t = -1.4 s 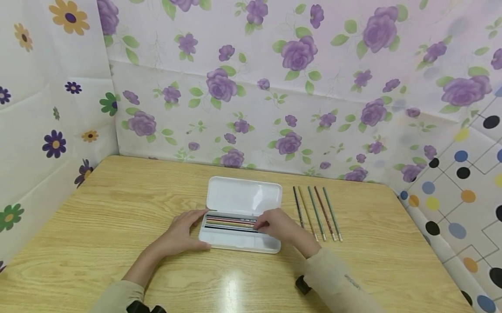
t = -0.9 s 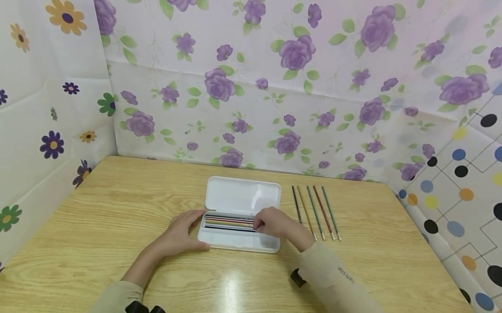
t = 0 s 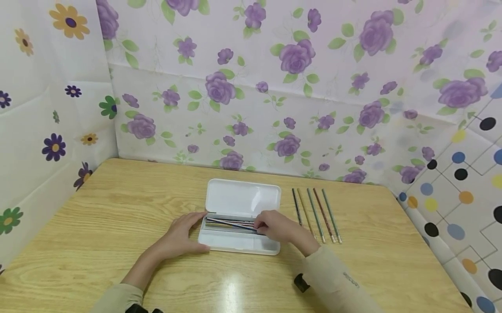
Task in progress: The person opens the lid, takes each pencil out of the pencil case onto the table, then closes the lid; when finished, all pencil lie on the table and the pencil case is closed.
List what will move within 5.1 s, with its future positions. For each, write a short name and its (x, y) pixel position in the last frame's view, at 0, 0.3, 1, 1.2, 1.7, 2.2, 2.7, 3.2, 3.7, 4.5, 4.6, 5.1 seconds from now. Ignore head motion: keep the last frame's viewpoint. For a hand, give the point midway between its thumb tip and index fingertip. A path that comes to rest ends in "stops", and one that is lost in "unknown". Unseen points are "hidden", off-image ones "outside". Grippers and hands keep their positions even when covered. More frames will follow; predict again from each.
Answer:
dark green pencil: (239, 226) (244, 211) (279, 188) (291, 184) (331, 193) (342, 210) (339, 217) stops
right hand: (254, 227) (257, 218) (284, 199) (296, 197) (328, 200) (339, 215) (336, 222) (336, 221) (325, 211) (257, 225) (255, 226) (251, 229)

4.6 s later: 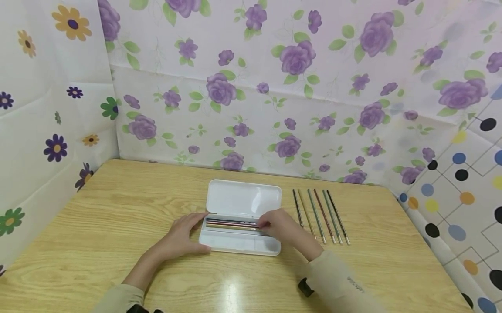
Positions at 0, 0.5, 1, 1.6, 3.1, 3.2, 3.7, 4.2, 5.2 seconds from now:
yellow pencil: (239, 229) (240, 229) (240, 230) (243, 226) (319, 192) (323, 192) (345, 202) (350, 217) (344, 217)
right hand: (256, 227) (252, 230) (254, 230) (258, 223) (318, 196) (323, 197) (344, 211) (349, 223) (343, 221)

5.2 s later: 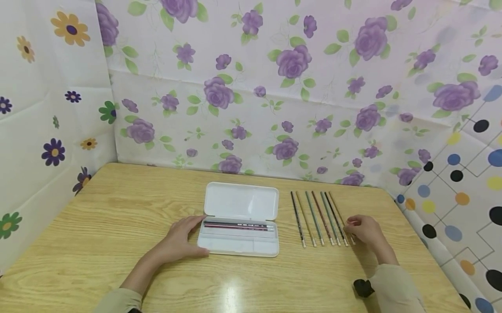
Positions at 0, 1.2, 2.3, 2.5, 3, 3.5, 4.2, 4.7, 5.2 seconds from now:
red pencil: (238, 229) (238, 229) (238, 230) (238, 231) (238, 224) (252, 205) (312, 187) (342, 204) (349, 215)
right hand: (341, 222) (266, 219) (247, 230) (248, 230) (250, 226) (266, 212) (317, 198) (340, 208) (346, 220)

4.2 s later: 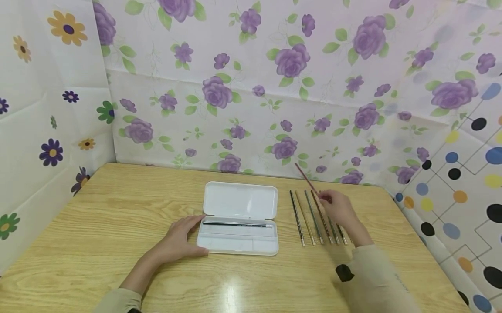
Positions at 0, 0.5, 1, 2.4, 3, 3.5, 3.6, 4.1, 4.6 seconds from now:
red pencil: (311, 186) (341, 202) (348, 214) stops
right hand: (316, 197) (339, 207) (345, 218) (329, 206) (270, 213) (252, 225) stops

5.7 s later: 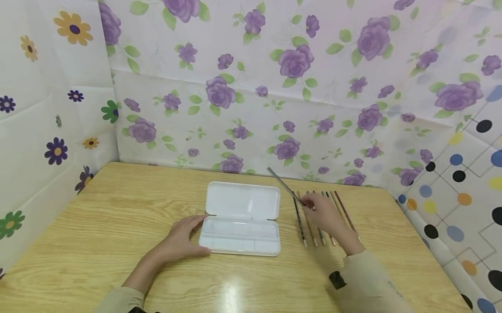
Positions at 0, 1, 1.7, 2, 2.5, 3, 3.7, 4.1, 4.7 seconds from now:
dark green pencil: (289, 190) (357, 208) (354, 217) stops
right hand: (297, 204) (356, 217) (354, 224) (352, 224) (354, 217) (309, 208) (255, 229) (252, 233) (253, 235)

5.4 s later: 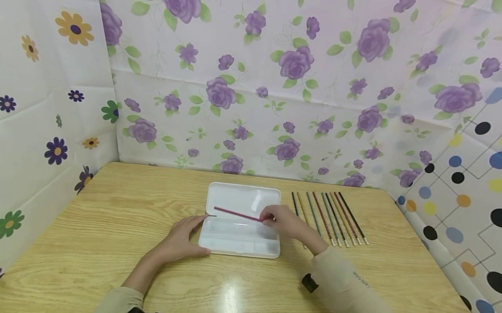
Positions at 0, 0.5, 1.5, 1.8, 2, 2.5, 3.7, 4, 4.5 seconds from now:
red pencil: (246, 217) (273, 198) (347, 202) (360, 211) (365, 218) (360, 219) stops
right hand: (259, 220) (283, 205) (348, 210) (359, 217) (362, 221) (359, 224) (294, 198) (279, 191) (276, 193)

